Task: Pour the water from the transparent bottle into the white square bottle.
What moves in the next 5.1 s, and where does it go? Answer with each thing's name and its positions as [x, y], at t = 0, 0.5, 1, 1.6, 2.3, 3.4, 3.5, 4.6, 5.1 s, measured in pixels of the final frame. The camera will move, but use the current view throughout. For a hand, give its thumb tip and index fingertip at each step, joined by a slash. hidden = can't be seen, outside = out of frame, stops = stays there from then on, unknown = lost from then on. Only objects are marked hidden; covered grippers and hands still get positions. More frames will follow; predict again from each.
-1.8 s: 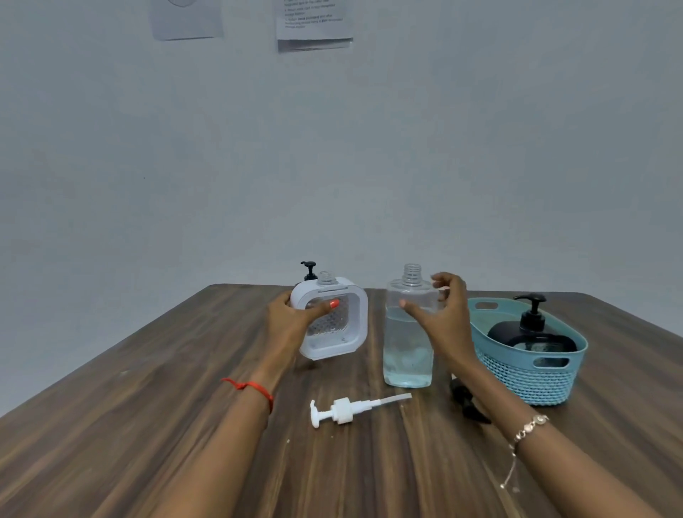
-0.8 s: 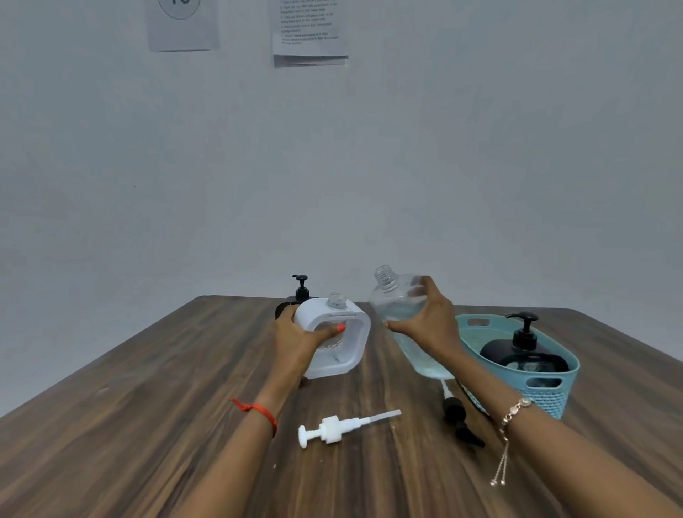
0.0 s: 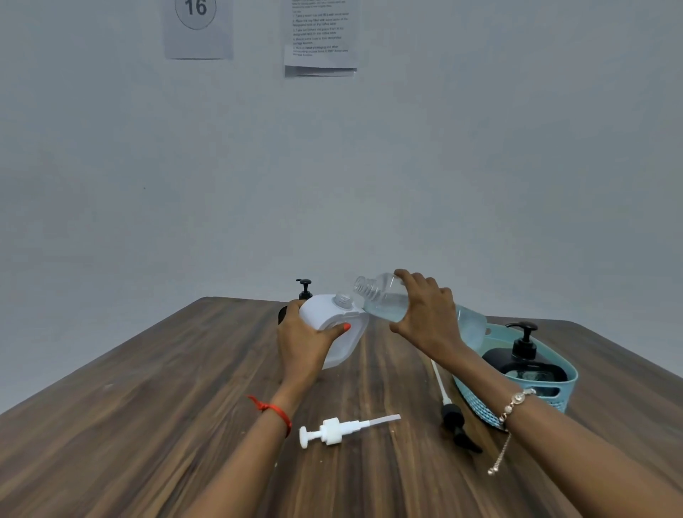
white square bottle: [335, 328] [335, 330] [333, 334] [330, 338] [332, 344] [339, 351] stops
tall transparent bottle: [422, 310] [423, 309] [421, 308] [417, 309] [421, 313] [430, 320] stops
left hand: [349, 324]/[313, 301] [350, 325]/[314, 303] [348, 329]/[312, 305] [343, 334]/[309, 308] [346, 337]/[312, 312] [354, 342]/[319, 318] [354, 343]/[319, 318] [356, 344]/[318, 322] [354, 345]/[318, 324]
right hand: [388, 317]/[395, 273] [394, 323]/[393, 279] [401, 332]/[391, 283] [400, 332]/[388, 283] [400, 326]/[387, 282] [407, 330]/[394, 284] stops

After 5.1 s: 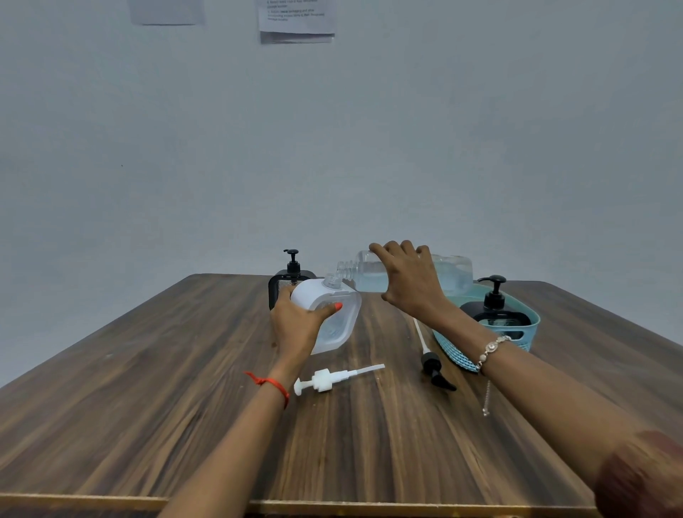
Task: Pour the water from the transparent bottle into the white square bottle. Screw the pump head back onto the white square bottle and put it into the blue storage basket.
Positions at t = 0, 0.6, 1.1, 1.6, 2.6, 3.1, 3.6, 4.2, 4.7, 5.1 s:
white square bottle: [328, 313] [321, 313] [310, 315] [305, 312] [314, 310] [326, 304] [331, 297] [336, 296] [340, 299] [341, 303]
tall transparent bottle: [409, 273] [394, 274] [375, 296] [382, 307] stops
white pump head: [326, 379] [326, 379] [326, 379] [326, 379] [344, 203] [332, 210] [332, 250] [333, 249] [339, 251] [340, 256]
left hand: [340, 302]/[306, 286] [330, 301]/[300, 288] [318, 303]/[291, 293] [312, 301]/[288, 292] [322, 299]/[300, 287] [331, 294]/[312, 278] [337, 284]/[319, 272] [346, 282]/[328, 271] [347, 288]/[332, 272] [348, 291]/[329, 276]
right hand: [393, 289]/[375, 251] [369, 290]/[369, 243] [362, 292]/[381, 262] [368, 289]/[393, 244] [341, 201]/[342, 194] [327, 213]/[331, 207] [328, 241]/[333, 248] [341, 247]/[344, 243] [335, 260]/[331, 257] [334, 265]/[333, 260]

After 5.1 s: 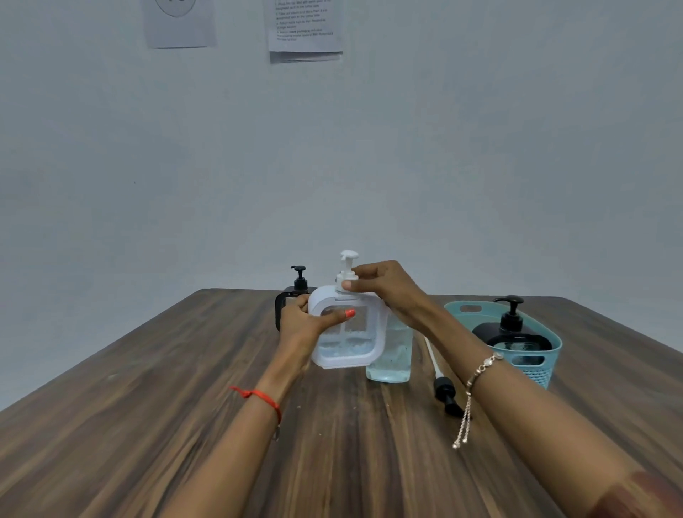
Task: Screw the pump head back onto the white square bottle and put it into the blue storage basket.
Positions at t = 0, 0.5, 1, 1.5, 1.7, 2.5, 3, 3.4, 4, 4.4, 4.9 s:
white square bottle: [348, 326] [350, 328] [357, 335] [383, 337] [404, 338] [471, 267] [475, 291] [482, 316] [484, 325] stops
white pump head: [347, 277] [347, 278] [358, 283] [387, 286] [408, 288] [470, 223] [476, 253] [489, 288] [490, 305] stops
left hand: [356, 313]/[336, 297] [355, 316]/[339, 300] [366, 322]/[343, 308] [391, 324]/[370, 306] [413, 327]/[390, 308] [481, 247]/[449, 239] [479, 272]/[455, 267] [495, 307]/[498, 307] [489, 321]/[485, 323] [495, 320]/[486, 331] [481, 319]/[477, 311]
right hand: [340, 286]/[340, 281] [336, 283]/[342, 280] [340, 285]/[352, 284] [379, 280]/[383, 255] [414, 270]/[402, 262] [488, 231]/[491, 222] [504, 277]/[497, 261] [519, 313]/[507, 301] [530, 320]/[512, 319] [528, 285]/[522, 288] [518, 297]/[505, 290]

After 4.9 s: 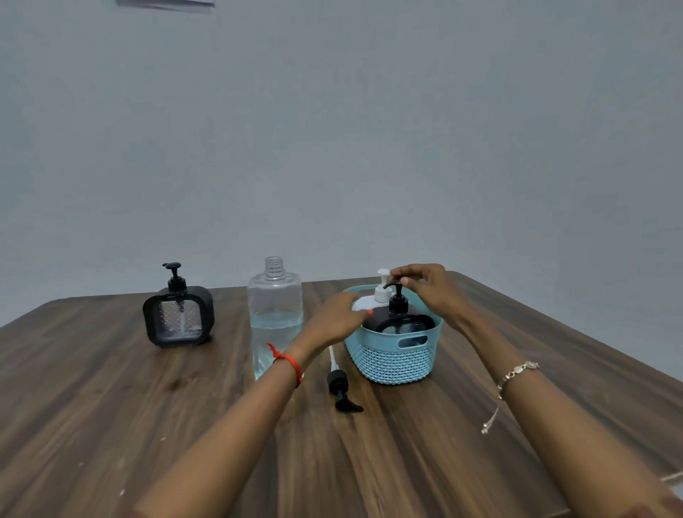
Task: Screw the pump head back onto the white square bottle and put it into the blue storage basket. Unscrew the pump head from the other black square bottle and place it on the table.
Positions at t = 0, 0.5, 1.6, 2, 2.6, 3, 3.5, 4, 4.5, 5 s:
black square bottle: [178, 316] [178, 316] [180, 315] [174, 327] [181, 352] [185, 358] [205, 344] [212, 341] [207, 352] [173, 337]
black pump head: [176, 280] [176, 280] [175, 280] [168, 285] [172, 293] [174, 291] [196, 280] [201, 279] [271, 225] [244, 433]
left hand: [368, 305]/[367, 296] [266, 270]/[272, 258] [181, 309]/[166, 301] [166, 315]/[162, 308] [177, 337]/[170, 316] [165, 340]/[186, 314] [194, 326]/[194, 306] [205, 322]/[199, 304] [205, 334]/[195, 314] [166, 318]/[147, 301]
right hand: [402, 279]/[392, 273] [296, 240]/[296, 230] [185, 309]/[194, 299] [185, 307]/[189, 301] [154, 306]/[175, 305] [181, 301]/[162, 286] [201, 297]/[199, 268] [198, 291]/[201, 277] [275, 233]/[267, 219] [268, 414]/[229, 420]

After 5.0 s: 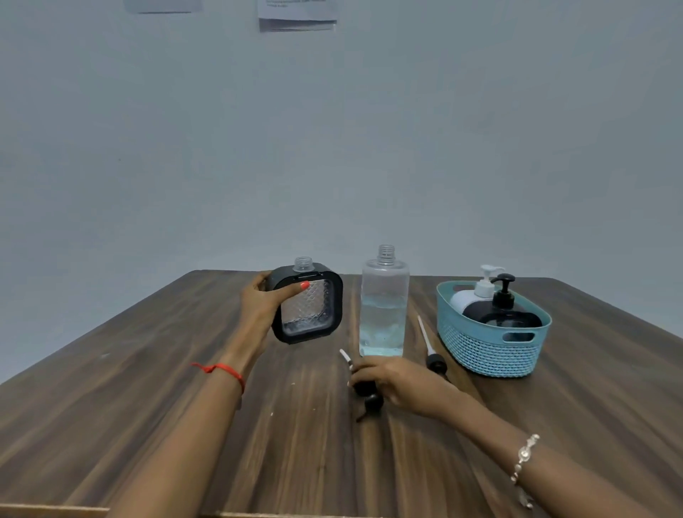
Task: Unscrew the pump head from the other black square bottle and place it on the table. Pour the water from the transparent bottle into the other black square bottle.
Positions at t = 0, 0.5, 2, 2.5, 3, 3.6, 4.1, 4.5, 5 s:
tall transparent bottle: [383, 307] [383, 307] [411, 262] [419, 259] [423, 255] [422, 259] stops
black square bottle: [306, 303] [306, 304] [332, 298] [339, 299] [341, 300] [342, 303] [343, 306] [343, 309] [343, 312]
left hand: [306, 286]/[290, 272] [306, 288]/[292, 277] [341, 285]/[321, 272] [348, 284]/[324, 270] [351, 284]/[325, 271] [352, 289]/[329, 274] [354, 290]/[333, 278] [353, 292]/[331, 279] [354, 295]/[328, 281]
right hand: [380, 378]/[348, 377] [378, 368]/[352, 355] [375, 273]/[385, 228] [386, 282]/[384, 233] [395, 282]/[387, 232] [393, 284]/[385, 235] [393, 286]/[385, 238] stops

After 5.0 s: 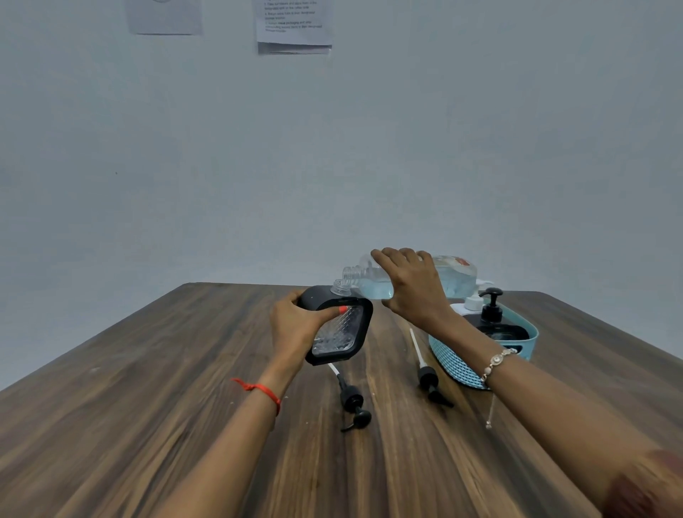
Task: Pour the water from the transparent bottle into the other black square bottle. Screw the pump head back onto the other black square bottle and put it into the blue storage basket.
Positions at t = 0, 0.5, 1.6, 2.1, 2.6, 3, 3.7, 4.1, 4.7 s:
tall transparent bottle: [413, 277] [411, 276] [410, 278] [409, 283] [404, 287] [383, 306] [378, 321] stops
black square bottle: [336, 325] [334, 326] [334, 328] [333, 332] [330, 329] [317, 327] [307, 326] [312, 322] [334, 318]
black pump head: [351, 397] [351, 397] [351, 397] [351, 397] [351, 397] [351, 397] [351, 397] [354, 397] [376, 200]
left hand: [347, 308]/[322, 294] [344, 309]/[320, 295] [344, 312]/[320, 300] [344, 316]/[320, 305] [337, 312]/[317, 302] [321, 310]/[304, 301] [312, 309]/[294, 299] [317, 306]/[300, 296] [339, 303]/[321, 292]
right hand: [388, 301]/[377, 257] [387, 300]/[375, 256] [386, 301]/[374, 258] [382, 305]/[373, 262] [367, 302]/[374, 255] [367, 297]/[383, 264] [387, 296]/[382, 271] [359, 385]/[334, 383] [363, 213]/[365, 196]

